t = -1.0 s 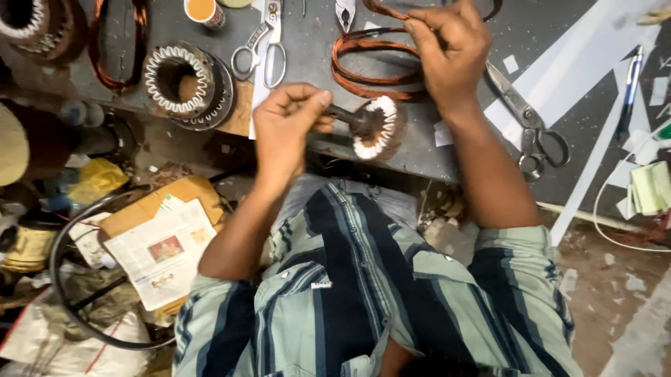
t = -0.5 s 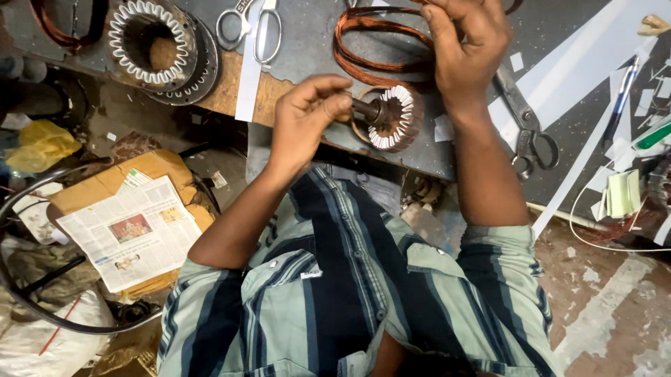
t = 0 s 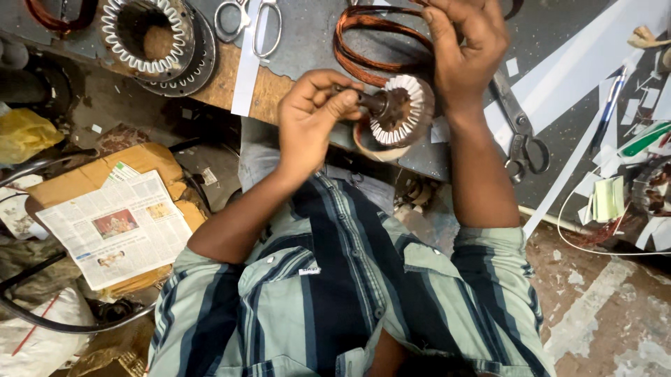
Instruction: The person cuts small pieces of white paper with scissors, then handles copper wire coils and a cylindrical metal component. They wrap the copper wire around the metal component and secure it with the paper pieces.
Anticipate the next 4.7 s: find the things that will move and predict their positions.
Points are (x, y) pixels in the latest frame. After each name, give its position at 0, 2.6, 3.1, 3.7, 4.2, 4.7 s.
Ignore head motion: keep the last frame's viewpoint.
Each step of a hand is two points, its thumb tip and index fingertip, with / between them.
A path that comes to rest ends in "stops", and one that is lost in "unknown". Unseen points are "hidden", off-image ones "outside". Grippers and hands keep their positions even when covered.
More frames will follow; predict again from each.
slotted metal rotor with shaft: (396, 110) (408, 119) (379, 130) (387, 116) stops
copper wire coil: (435, 4) hidden hidden hidden hidden (430, 33)
left hand: (348, 95)/(346, 84) (405, 155)/(406, 76) (380, 161)/(377, 101) (361, 126)/(339, 59) (299, 80)/(299, 67) (365, 73)/(358, 34)

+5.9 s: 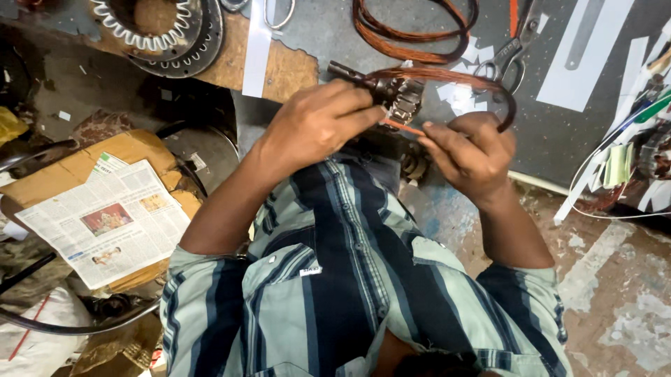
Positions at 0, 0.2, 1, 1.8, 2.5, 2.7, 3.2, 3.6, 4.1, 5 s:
copper wire coil: (440, 92) (442, 94) (447, 85) (461, 94) (476, 98) (481, 97) (472, 130) (443, 97) (437, 94) (434, 91)
left hand: (356, 122)/(378, 110) (357, 120)/(377, 110) (362, 107)/(377, 97) (374, 104)/(391, 90) (398, 97)/(411, 84) (401, 96)/(418, 85) (388, 118)/(413, 110) (367, 128)/(383, 116) (364, 123)/(382, 114) (368, 130)/(383, 117)
right hand: (420, 138)/(429, 128) (421, 138)/(429, 129) (430, 150)/(443, 141) (407, 162)/(418, 164) (383, 177)/(425, 155) (408, 164)/(421, 170) (447, 162)/(473, 138) (430, 141)/(433, 135) (417, 137)/(424, 129) (418, 141)/(423, 128)

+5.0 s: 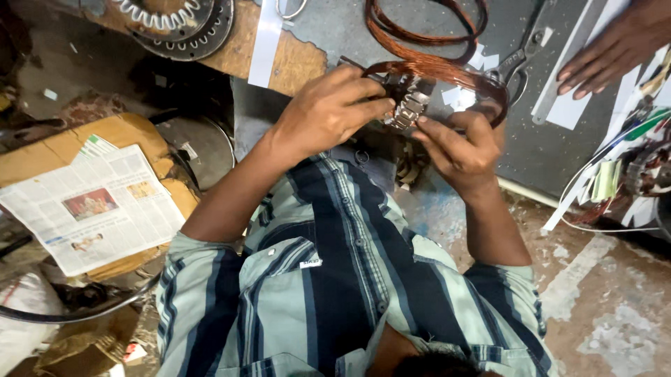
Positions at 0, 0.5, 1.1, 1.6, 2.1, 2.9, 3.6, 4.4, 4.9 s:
copper wire coil: (440, 82) (453, 92) (473, 105) (438, 93) (436, 96) (440, 100) (441, 106) (450, 109) (454, 110)
left hand: (372, 115)/(389, 103) (392, 118)/(412, 99) (448, 71)/(493, 69) (406, 73)/(428, 64) (412, 78)/(408, 67) (401, 123)/(431, 57) (383, 145)/(401, 137) (384, 162)/(402, 159) (379, 142)/(368, 139)
right hand: (419, 132)/(425, 118) (428, 130)/(439, 124) (486, 106)/(522, 65) (448, 104)/(450, 88) (446, 93)/(446, 83) (440, 108)/(449, 86) (445, 133)/(453, 91) (458, 128)/(466, 88) (465, 127)/(471, 83)

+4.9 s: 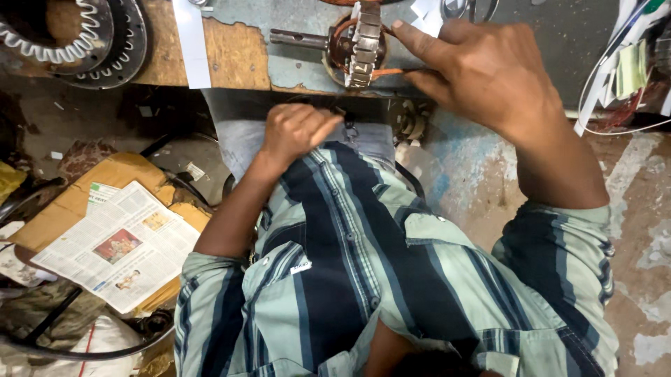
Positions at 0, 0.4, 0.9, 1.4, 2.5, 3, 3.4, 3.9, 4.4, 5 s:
slotted metal rotor with shaft: (359, 45) (359, 45) (359, 45) (350, 57) (369, 55) (396, 52) (384, 57) (383, 59) (383, 54) (376, 58)
copper wire coil: (392, 63) (327, 55) (316, 67) (378, 72) (385, 64) (401, 64) stops
left hand: (341, 116)/(327, 117) (406, 102)/(429, 64) (417, 88)/(436, 41) (359, 101)/(336, 42) (319, 82)/(324, 63) (324, 88)/(329, 82) (330, 101)/(328, 91) (337, 108)/(331, 93) (333, 98)/(328, 82) (322, 89)/(322, 79)
right hand: (413, 78)/(400, 25) (400, 83)/(408, 62) (399, 107)/(409, 74) (396, 98)/(390, 45) (364, 104)/(372, 83) (372, 102)/(376, 93) (366, 107)/(371, 98) (363, 109)/(370, 99) (371, 101)/(377, 91) (370, 100)/(373, 89)

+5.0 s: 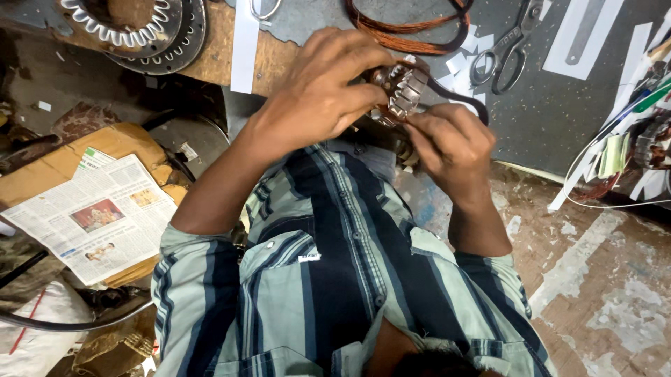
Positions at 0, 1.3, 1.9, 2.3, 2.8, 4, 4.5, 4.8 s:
slotted metal rotor with shaft: (403, 90) (394, 94) (397, 96) (393, 96) (392, 96) (393, 93) (401, 100) (385, 92)
copper wire coil: (446, 101) (451, 97) (435, 87) (428, 97) (428, 98) (423, 106) (428, 112) (384, 88)
left hand: (369, 106)/(372, 97) (375, 115)/(381, 98) (386, 114)/(390, 92) (405, 70)/(409, 56) (403, 76)/(400, 64) (378, 113)/(406, 57) (404, 118)/(430, 51) (469, 140)/(510, 92)
right hand: (406, 125)/(414, 116) (405, 125)/(413, 113) (431, 93)/(443, 70) (433, 94)/(438, 80) (435, 90)/(437, 85) (412, 127)/(428, 87) (429, 132)/(437, 102) (447, 126)/(462, 110)

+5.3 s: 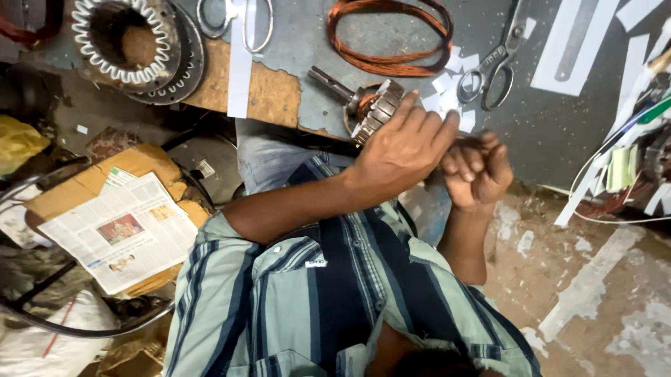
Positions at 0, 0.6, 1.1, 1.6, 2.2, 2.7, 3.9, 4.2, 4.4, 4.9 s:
copper wire coil: (461, 138) (420, 134) (417, 132) (414, 133) (417, 135) (417, 136) (417, 141) (416, 141) (417, 138) (451, 160)
left hand: (432, 148)/(447, 110) (365, 72)/(407, 58) (349, 53)/(368, 52) (330, 108)/(348, 101) (379, 141)/(392, 92) (367, 150)/(415, 83) (385, 130)/(367, 77) (380, 129)/(368, 79) (391, 122)/(390, 68) (435, 152)/(447, 131)
right hand: (501, 151)/(487, 137) (464, 144)/(453, 140) (461, 146)/(452, 142) (460, 146)/(452, 144) (457, 149)/(450, 146) (457, 150)/(450, 146) (461, 147)/(452, 145) (460, 149)/(450, 146) (462, 148)/(449, 146) (479, 172)/(460, 145)

